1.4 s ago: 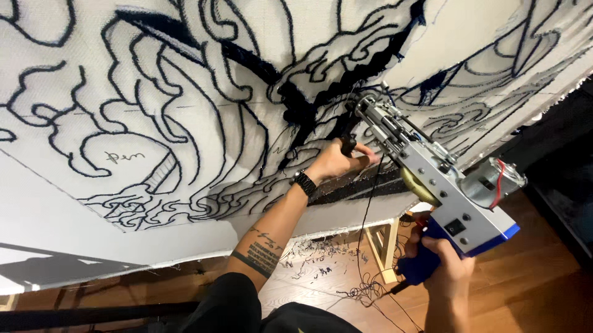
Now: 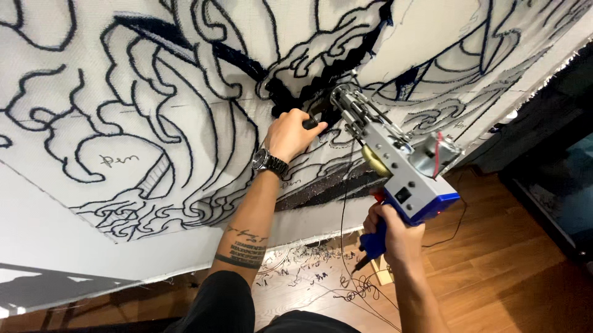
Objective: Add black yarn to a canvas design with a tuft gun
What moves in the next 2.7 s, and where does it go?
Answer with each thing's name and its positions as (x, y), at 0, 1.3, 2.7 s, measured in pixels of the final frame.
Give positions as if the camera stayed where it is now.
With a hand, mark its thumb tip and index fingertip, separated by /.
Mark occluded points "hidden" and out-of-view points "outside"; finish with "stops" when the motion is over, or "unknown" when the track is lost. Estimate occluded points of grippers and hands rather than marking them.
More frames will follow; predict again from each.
silver and blue tufting gun: (398, 171) (397, 172) (443, 205)
black yarn strand: (345, 194) (353, 181) (374, 193)
left hand: (322, 123)/(304, 138) (321, 113)/(303, 117) (334, 101)/(325, 96)
right hand: (374, 209)/(371, 203) (370, 208)/(369, 197) (441, 247)/(434, 228)

